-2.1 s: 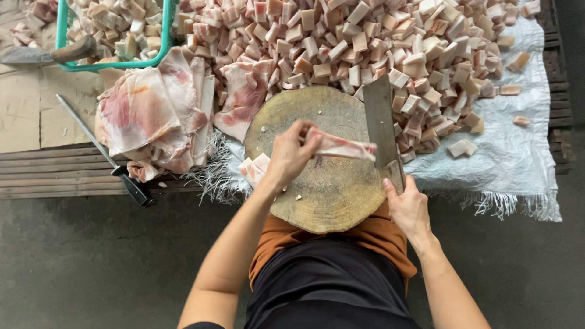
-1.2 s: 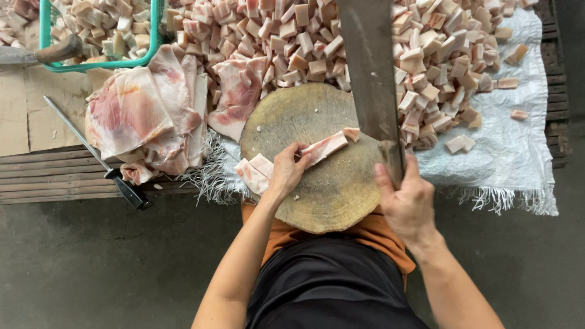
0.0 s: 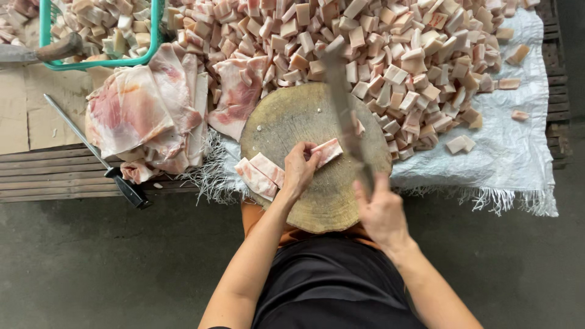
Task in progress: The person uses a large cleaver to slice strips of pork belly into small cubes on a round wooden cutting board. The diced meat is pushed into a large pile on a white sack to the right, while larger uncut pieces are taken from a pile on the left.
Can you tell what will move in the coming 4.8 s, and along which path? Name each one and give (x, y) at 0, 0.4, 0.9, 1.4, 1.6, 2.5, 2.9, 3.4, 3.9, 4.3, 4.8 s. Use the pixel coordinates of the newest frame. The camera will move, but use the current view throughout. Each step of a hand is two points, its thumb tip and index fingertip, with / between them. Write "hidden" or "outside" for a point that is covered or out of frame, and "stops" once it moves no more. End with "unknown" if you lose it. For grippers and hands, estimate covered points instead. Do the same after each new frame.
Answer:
large cleaver: (346, 114) (348, 106) (345, 143) (399, 116) (392, 131) (393, 139) (395, 134) (384, 124) (357, 129) (335, 139) (334, 129)
short pork belly strip: (268, 167) (268, 167) (268, 167) (268, 167) (268, 167) (268, 167) (268, 167) (277, 161) (328, 153) stops
handful of pork cubes: hidden hidden (358, 120) (354, 121) (360, 117) (298, 105) hidden hidden hidden hidden hidden
left hand: (319, 152)/(314, 148) (319, 152)/(317, 143) (329, 159)/(323, 151) (355, 140)/(338, 106) (365, 135)/(365, 114) (309, 109)/(299, 100) (262, 43)/(229, 13) (274, 159)/(267, 146) (319, 152)/(313, 146) (316, 155)/(310, 152) (320, 153)/(315, 152)
right hand: (358, 186)/(366, 182) (367, 187)/(378, 175) (366, 187)/(367, 191) (399, 178)/(403, 183) (392, 186)/(397, 190) (387, 195)/(397, 199) (389, 190)/(399, 193) (388, 185)/(394, 184) (372, 186)/(381, 183) (351, 191)/(367, 187) (352, 187)/(364, 184)

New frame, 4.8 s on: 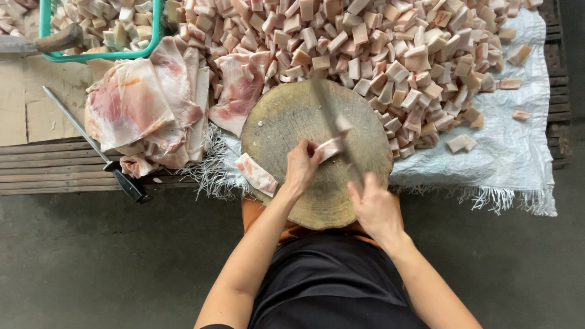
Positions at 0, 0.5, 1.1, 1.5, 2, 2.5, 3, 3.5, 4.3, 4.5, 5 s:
large cleaver: (335, 126) (334, 111) (334, 128) (357, 134) (366, 77) (362, 102) (344, 120) (328, 131) (364, 119) (395, 118) (395, 137)
short pork belly strip: (257, 175) (257, 175) (260, 170) (275, 167) (323, 149) (321, 155) (323, 152) (320, 152) hidden hidden hidden
handful of pork cubes: hidden hidden hidden hidden hidden hidden hidden (342, 118) (342, 118) (342, 118) (363, 115)
left hand: (320, 150)/(315, 149) (316, 149)/(312, 142) (250, 145)/(239, 139) (276, 152)/(274, 142) (308, 152)/(304, 146) (310, 155)/(306, 151) (312, 154)/(310, 150) (314, 151)/(313, 147) (302, 141)/(300, 133) (314, 104)/(306, 93) (366, 133)/(358, 119)
right hand: (352, 184)/(365, 182) (351, 183)/(364, 176) (354, 190)/(358, 192) (371, 184)/(380, 186) (377, 177)/(388, 172) (378, 180)/(385, 175) (367, 184)/(376, 185) (352, 189)/(363, 186) (379, 165)/(372, 172) (394, 173)/(393, 178) (395, 192)/(400, 196)

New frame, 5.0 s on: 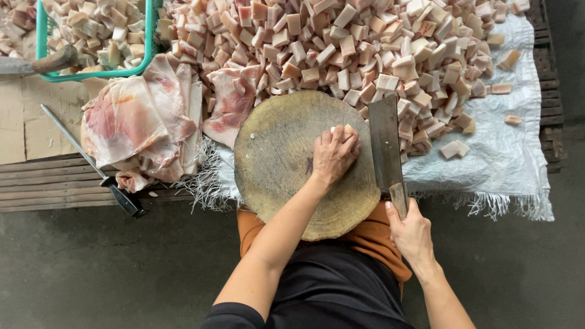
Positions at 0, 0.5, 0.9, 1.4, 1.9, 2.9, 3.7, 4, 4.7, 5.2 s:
large cleaver: (387, 148) (376, 143) (367, 145) (374, 142) (377, 144) (373, 141) (365, 137) (366, 138) (321, 133) (323, 143)
pork belly slab: (229, 102) (229, 102) (229, 102) (229, 102) (249, 104) (208, 45) (296, 142) (309, 149) (295, 161) (299, 169)
handful of pork cubes: (340, 135) (283, 150) (193, 5) hidden hidden hidden hidden hidden hidden hidden
small pork cube: hidden (332, 156) (332, 156) (313, 122) hidden hidden hidden hidden hidden hidden
left hand: (359, 144)/(350, 131) (277, 134)/(294, 137) (220, 20)/(209, 21) (313, 131)/(317, 124) (242, 90)/(248, 74) (193, 28)/(199, 15) (286, 153)/(269, 151) (309, 160)/(301, 157) (297, 144)/(293, 138) (305, 157)/(301, 147)
right hand: (387, 204)/(394, 207) (385, 204)/(392, 202) (374, 200)/(387, 198) (380, 198)/(390, 200) (381, 199)/(392, 202) (380, 195)/(392, 191) (374, 192)/(389, 185) (376, 192)/(391, 187) (341, 187)/(352, 173) (338, 192)/(352, 183)

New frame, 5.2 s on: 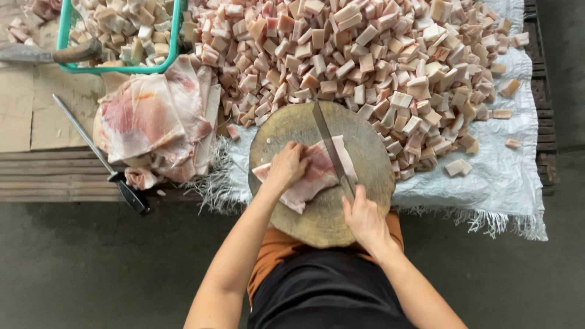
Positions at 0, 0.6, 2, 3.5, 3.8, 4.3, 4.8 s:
large cleaver: (331, 149) (325, 117) (326, 156) (340, 103) (318, 148) (301, 113) (354, 103)
left hand: (310, 163)/(306, 153) (304, 161)/(312, 149) (307, 156)/(305, 143) (296, 134)/(292, 115) (293, 154)/(290, 137) (312, 168)/(309, 156) (290, 164)/(299, 152)
right hand: (342, 196)/(356, 189) (343, 162)/(352, 158) (338, 200)/(352, 196) (365, 187)/(374, 180) (335, 200)/(347, 191) (317, 158)/(330, 151) (358, 198)/(369, 192)

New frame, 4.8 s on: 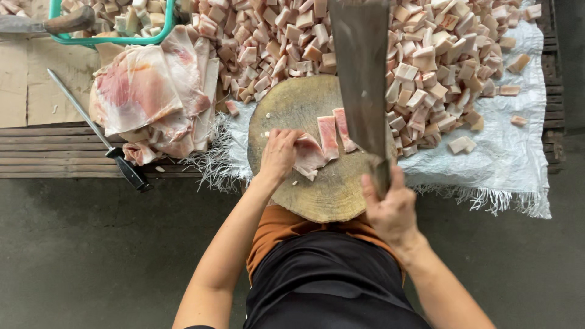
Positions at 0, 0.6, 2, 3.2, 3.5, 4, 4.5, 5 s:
large cleaver: (364, 82) (352, 129) (307, 74) (341, 141) (336, 145) (320, 101) (363, 66) (344, 99)
pork belly slab: (306, 154) (325, 149) (322, 152) (307, 148) (298, 146) (296, 152) stops
left hand: (293, 147)/(302, 134) (312, 142)/(321, 125) (316, 139)/(313, 119) (297, 136)/(304, 135) (281, 151)/(277, 138) (281, 151)/(279, 147) (289, 151)/(286, 147) (291, 149)/(287, 146)
right hand: (364, 181)/(374, 176) (368, 186)/(380, 179) (317, 123)/(333, 121) (361, 195)/(369, 192) (357, 195)/(367, 190) (334, 175)/(346, 171) (361, 160)/(369, 156) (364, 168)/(369, 168)

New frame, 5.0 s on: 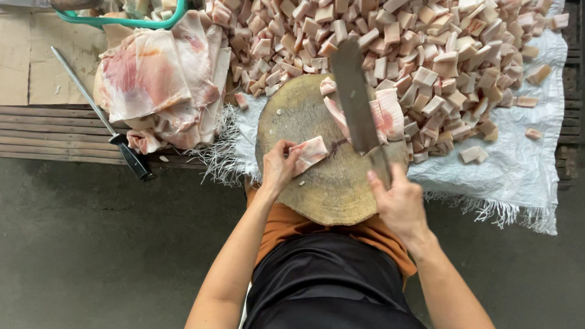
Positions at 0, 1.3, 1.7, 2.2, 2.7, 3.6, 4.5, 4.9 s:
large cleaver: (356, 102) (344, 138) (354, 85) (339, 133) (344, 86) (401, 123) (394, 139) (394, 142)
pork belly slab: (307, 154) (306, 151) (318, 152) (320, 156) (317, 152) hidden hidden hidden
handful of pork cubes: hidden hidden hidden hidden hidden (334, 140) (324, 144) (271, 84)
left hand: (298, 149)/(294, 145) (297, 143)/(290, 140) (314, 153)/(305, 152) (317, 157)/(315, 146) (312, 155)/(306, 146) (350, 159)/(343, 119) (328, 165)/(334, 151) (277, 70)/(268, 68)
right hand: (373, 174)/(378, 173) (360, 195)/(368, 196) (365, 182)/(374, 178) (355, 190)/(365, 188) (357, 184)/(368, 176) (395, 186)/(397, 192) (390, 195)/(400, 195) (390, 198)/(401, 197)

